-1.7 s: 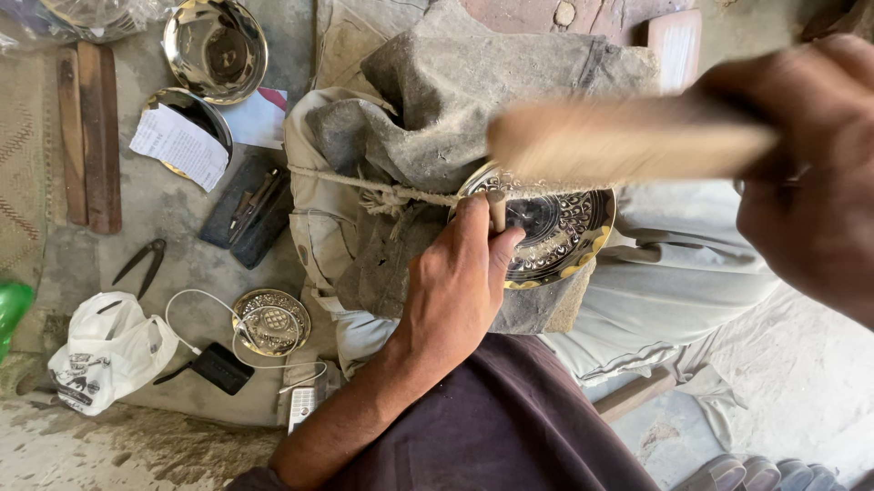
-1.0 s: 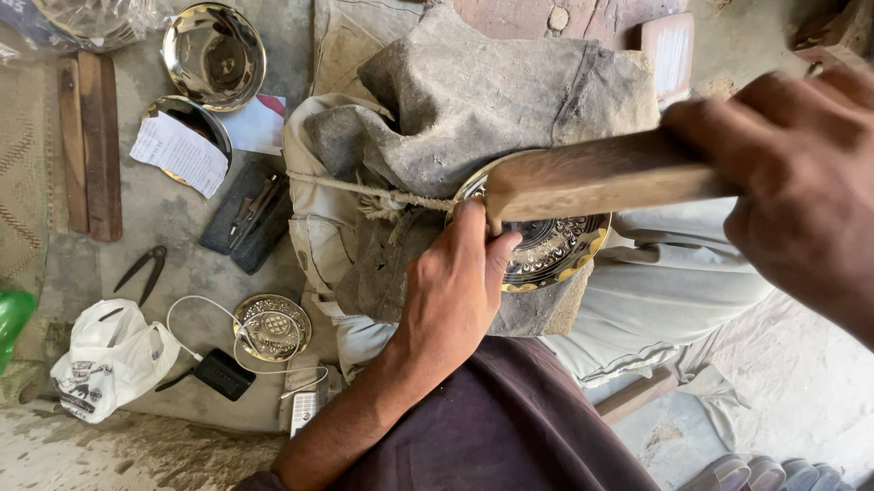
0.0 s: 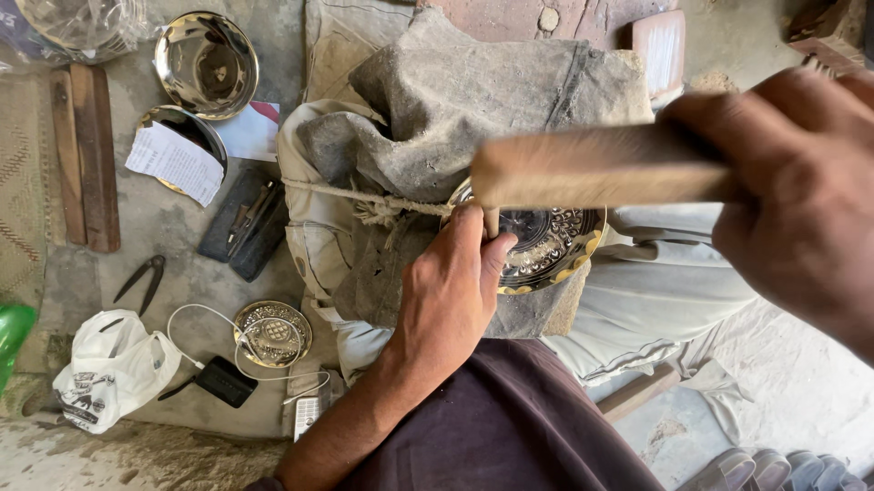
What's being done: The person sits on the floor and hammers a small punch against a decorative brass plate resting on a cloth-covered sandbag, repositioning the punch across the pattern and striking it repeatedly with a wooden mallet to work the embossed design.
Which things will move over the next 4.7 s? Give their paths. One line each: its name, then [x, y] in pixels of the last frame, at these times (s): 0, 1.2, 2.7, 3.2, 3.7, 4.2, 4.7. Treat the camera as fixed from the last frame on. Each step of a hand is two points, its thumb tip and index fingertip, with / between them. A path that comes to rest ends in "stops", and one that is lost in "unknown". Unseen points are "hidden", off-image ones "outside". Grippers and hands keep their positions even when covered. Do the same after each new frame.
wooden mallet: [615, 166] [761, 225] [661, 291] [675, 307] [666, 327] [722, 340] [715, 310]
small metal punch: [490, 222] [369, 235] [541, 249] [537, 253] [550, 258] [565, 239] [558, 228]
left hand: [512, 240]/[490, 227] [410, 252]/[388, 230] [520, 274]/[529, 243] [513, 274]/[527, 245] [520, 278]/[538, 250] [539, 270]/[555, 232] [529, 257]/[550, 221]
right hand: [721, 175]/[690, 111] [704, 293]/[760, 253] [634, 334]/[672, 292] [618, 350]/[668, 313] [633, 366]/[672, 326] [668, 335]/[671, 329] [683, 315]/[705, 271]

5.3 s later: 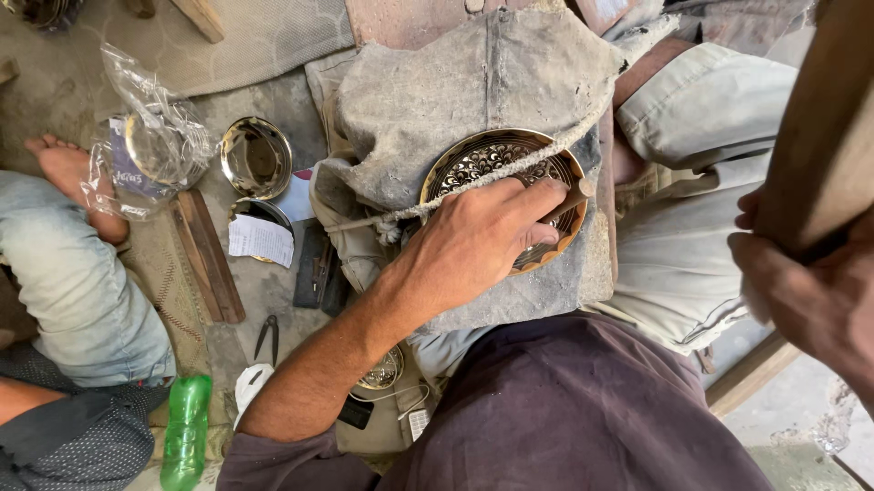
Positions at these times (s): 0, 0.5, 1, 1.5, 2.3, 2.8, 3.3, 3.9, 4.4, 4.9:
wooden mallet: [826, 136] [675, 207] [789, 172] [781, 196] [843, 231] [820, 162] [748, 174] [700, 111] [739, 62] [579, 102]
small metal punch: [569, 200] [557, 209] [568, 206] [586, 205] [572, 183] [573, 192] [557, 194] [536, 154] [474, 173] [488, 173]
left hand: [552, 241]/[561, 196] [540, 237]/[553, 195] [541, 236]/[557, 200] [559, 238]/[571, 203] [560, 224]/[560, 180] [556, 230]/[553, 191] [543, 227]/[547, 181] [536, 190]/[526, 150] [500, 186]/[473, 169] [514, 182]/[492, 181]
right hand: [759, 232]/[763, 193] [734, 242]/[754, 170] [732, 254]/[764, 193] [776, 258]/[791, 197] [768, 197]/[774, 138] [763, 210]/[767, 153] [763, 224]/[772, 166] [741, 170]/[763, 105] [795, 169]/[816, 32] [714, 93]/[662, 12]

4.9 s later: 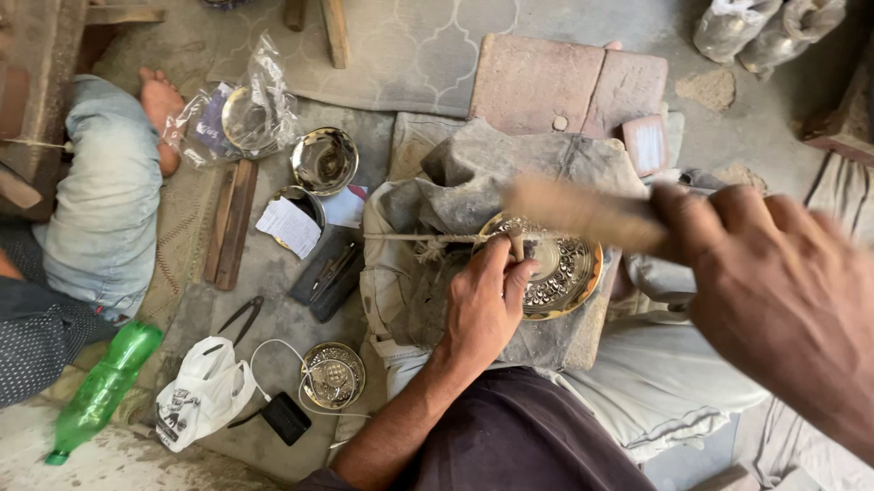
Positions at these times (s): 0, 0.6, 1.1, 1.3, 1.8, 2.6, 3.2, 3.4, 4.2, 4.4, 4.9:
wooden mallet: [608, 221] [621, 175] [608, 227] [614, 210] [632, 229] [698, 193] [643, 237] [666, 231] [687, 256] [713, 254] [638, 293]
small metal punch: [518, 247] [519, 250] [522, 257] [524, 257] [532, 259] [531, 262] [539, 265] [541, 264] [564, 274] [562, 274] [548, 281]
left hand: [536, 261]/[518, 254] [536, 267]/[519, 259] [538, 274]/[522, 261] [539, 275]/[523, 262] [545, 279]/[527, 262] [543, 283]/[528, 261] [550, 288]/[535, 262] [551, 287]/[536, 260] [553, 302]/[554, 269] [552, 301]/[556, 267] [543, 301]/[545, 267]
right hand: [702, 250]/[681, 186] [708, 242]/[680, 168] [718, 241]/[686, 183] [724, 234]/[681, 184] [725, 248]/[683, 196] [739, 263]/[715, 199] [751, 261]/[684, 204] [746, 265]/[688, 205] [738, 310]/[726, 249] [733, 324]/[728, 265] [712, 327]/[716, 278]

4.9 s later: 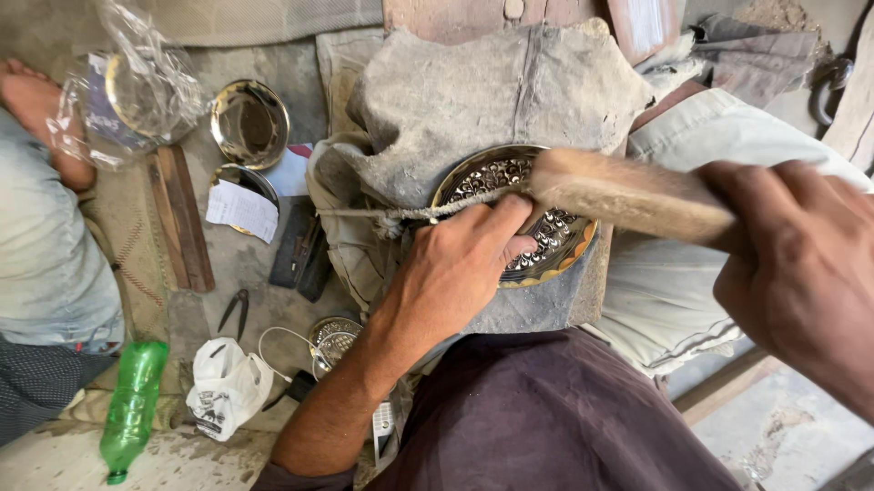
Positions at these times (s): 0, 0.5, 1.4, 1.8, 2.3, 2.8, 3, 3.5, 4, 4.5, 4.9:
wooden mallet: [645, 200] [779, 103] [680, 198] [631, 210] [675, 224] [642, 239] [666, 226] [732, 176] [739, 234] [646, 251] [653, 226]
small metal punch: [534, 217] [526, 198] [529, 197] [523, 202] [523, 198] [535, 209] [556, 204] [570, 199] [572, 214] [553, 218] [563, 198]
left hand: [533, 241]/[528, 200] [529, 231]/[517, 191] [517, 235]/[523, 189] [509, 231]/[523, 184] [504, 235]/[515, 190] [517, 237]/[532, 195] [523, 240]/[541, 199] [540, 238]/[552, 195] [529, 242]/[550, 207] [519, 239]/[547, 205] [524, 209]/[550, 192]
right hand: [738, 225]/[742, 165] [714, 216]/[734, 149] [683, 235]/[714, 221] [662, 246]/[687, 217] [667, 261]/[699, 226] [679, 279]/[713, 266] [695, 279]/[734, 252] [727, 242]/[755, 228] [684, 283]/[703, 290] [660, 299]/[701, 283] [645, 279]/[689, 264]

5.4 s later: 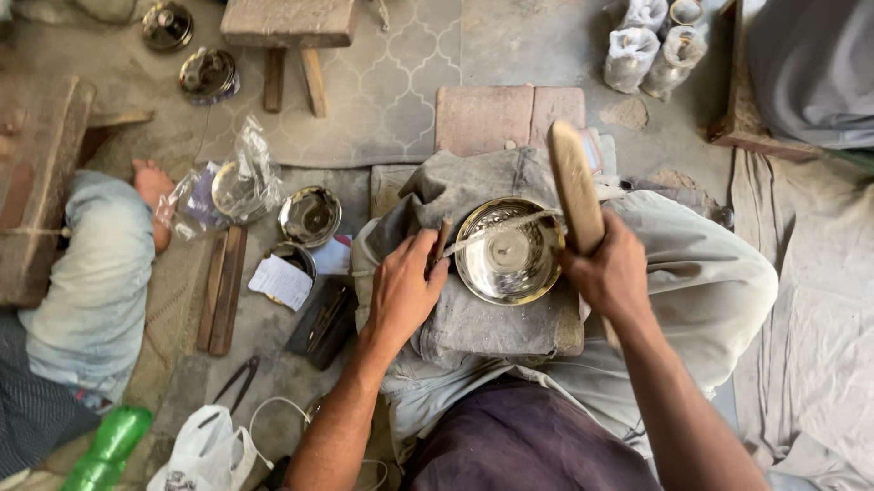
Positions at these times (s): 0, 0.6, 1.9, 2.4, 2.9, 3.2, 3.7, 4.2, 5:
wooden mallet: [579, 198] [655, 226] [613, 240] [618, 243] [623, 246] [629, 252] [690, 172] [692, 165] [667, 203]
small metal punch: [442, 239] [475, 269] [528, 285] [548, 280] [543, 279] [527, 283] [526, 278] [528, 277] [535, 277]
left hand: [447, 257]/[435, 239] [497, 281]/[486, 276] [544, 290]/[527, 288] [564, 294]/[545, 288] [557, 293]/[540, 287] [539, 288]/[525, 278] [542, 293]/[526, 282] [544, 293]/[529, 277] [548, 294]/[532, 272]
right hand: [548, 240]/[575, 217] [632, 288]/[656, 254] [692, 215]/[656, 179] unknown

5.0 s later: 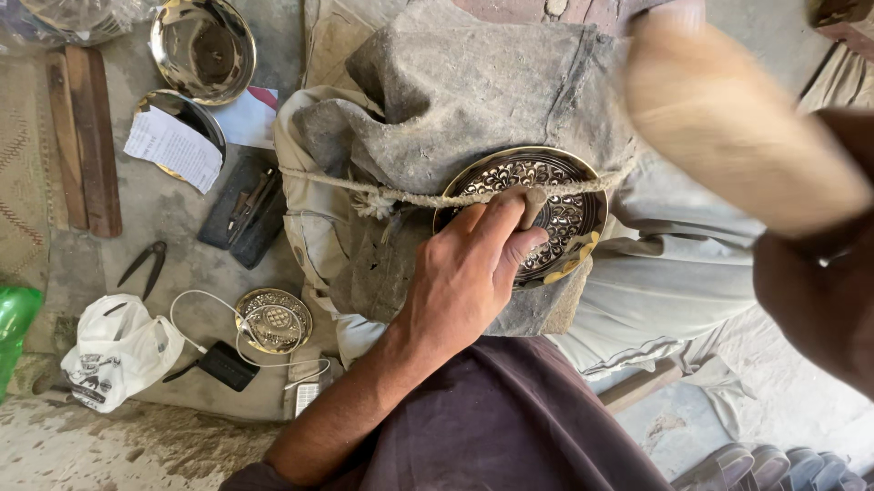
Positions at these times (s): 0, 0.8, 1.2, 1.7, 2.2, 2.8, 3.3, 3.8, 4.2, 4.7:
wooden mallet: [751, 136] [757, 140] [787, 128] [744, 184] [709, 226] [758, 203] [800, 230] [704, 260] [707, 282] [666, 289]
small metal punch: [531, 209] [537, 205] [538, 207] [549, 212] [555, 213] [578, 216] [584, 231] [586, 238] [587, 246] [573, 245]
left hand: [543, 237]/[529, 200] [545, 238]/[538, 192] [543, 241]/[538, 192] [544, 244]/[546, 199] [540, 241]/[548, 204] [567, 251]/[572, 215] [569, 266]/[573, 228] [565, 275]/[578, 232] [565, 280]/[584, 235] [549, 280]/[565, 236]
right hand: [805, 216]/[763, 158] [787, 212]/[750, 153] [779, 217]/[745, 158] [763, 231]/[745, 177] [739, 269]/[737, 221] [795, 272]/[803, 227] [743, 302]/[762, 270] [726, 324]/[746, 288] [715, 336]/[734, 299] [710, 344]/[723, 298]

